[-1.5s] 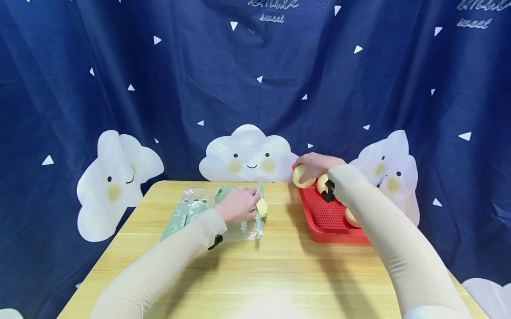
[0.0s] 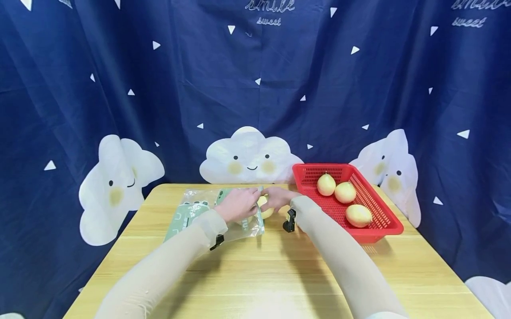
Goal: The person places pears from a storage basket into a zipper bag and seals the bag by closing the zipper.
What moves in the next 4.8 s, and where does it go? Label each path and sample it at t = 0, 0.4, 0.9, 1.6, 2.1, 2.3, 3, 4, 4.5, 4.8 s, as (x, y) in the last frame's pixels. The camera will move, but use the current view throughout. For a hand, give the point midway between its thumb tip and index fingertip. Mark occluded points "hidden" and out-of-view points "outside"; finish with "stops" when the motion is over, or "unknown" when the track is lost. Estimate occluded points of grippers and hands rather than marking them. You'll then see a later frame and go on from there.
right hand: (256, 205) (253, 208) (251, 213) (262, 202) (285, 179) (294, 175) (315, 170) (322, 187) (323, 190) (323, 197)

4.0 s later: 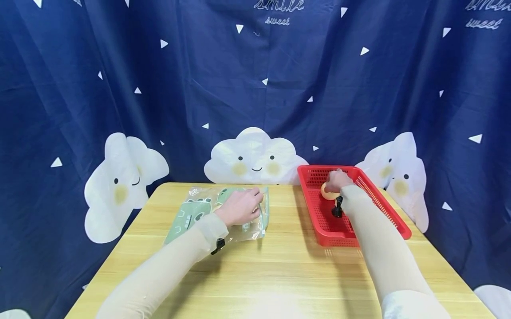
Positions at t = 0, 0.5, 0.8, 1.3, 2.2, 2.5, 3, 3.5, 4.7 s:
yellow pear: (330, 191) (330, 194) (329, 196) (328, 194) (307, 181) (296, 183) (280, 195) (271, 208) hidden
right hand: (328, 189) (328, 192) (328, 199) (323, 196) (302, 180) (289, 183) (273, 196) (267, 208) (256, 212)

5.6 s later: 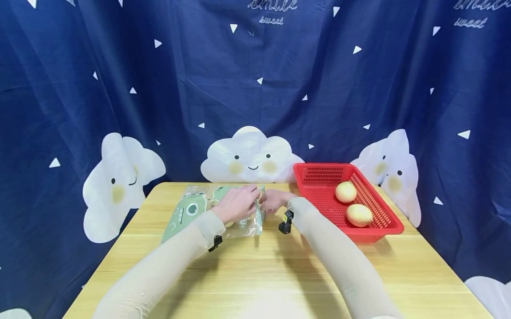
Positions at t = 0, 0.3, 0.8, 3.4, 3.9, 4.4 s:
yellow pear: (346, 192) (346, 192) hidden (337, 198) (322, 187) (303, 182)
right hand: (258, 208) (268, 201) (289, 183) (332, 194) (315, 184) (297, 179)

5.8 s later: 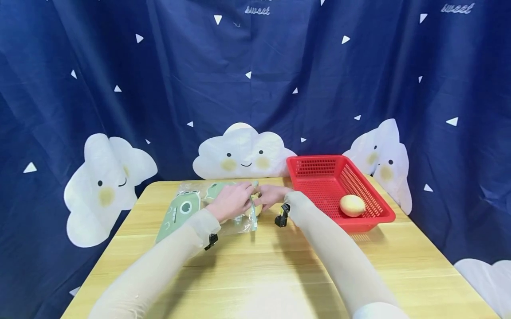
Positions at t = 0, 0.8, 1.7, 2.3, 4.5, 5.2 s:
yellow pear: (253, 204) (233, 217) stops
yellow pear: (352, 206) (352, 206) (352, 206) (352, 206) (348, 207) (324, 182)
right hand: (248, 202) (248, 212) (264, 195) (293, 185) (340, 205) (315, 182)

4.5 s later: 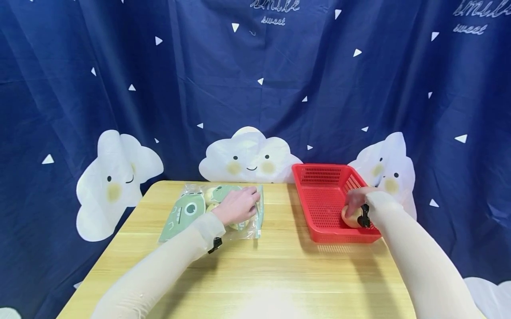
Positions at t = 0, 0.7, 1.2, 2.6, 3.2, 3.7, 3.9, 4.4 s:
yellow pear: (354, 216) (331, 189) (298, 183) (260, 203) (254, 200) hidden hidden hidden
right hand: (345, 213) (322, 189) (289, 180) (259, 205) (263, 208) (271, 214) (268, 221) (263, 233)

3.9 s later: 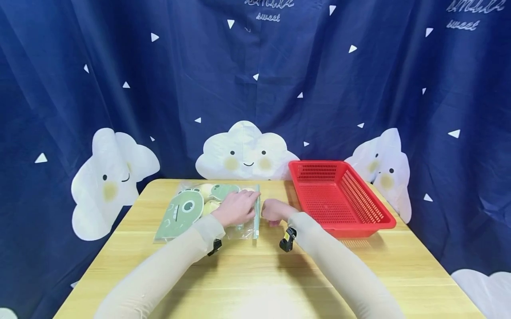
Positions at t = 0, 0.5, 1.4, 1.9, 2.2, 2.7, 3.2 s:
left hand: (256, 202) (254, 207) (248, 238) (248, 240) (248, 242) (247, 243) (247, 247)
right hand: (265, 218) (260, 230) (256, 234) (254, 219) (253, 212) (255, 205) (259, 197)

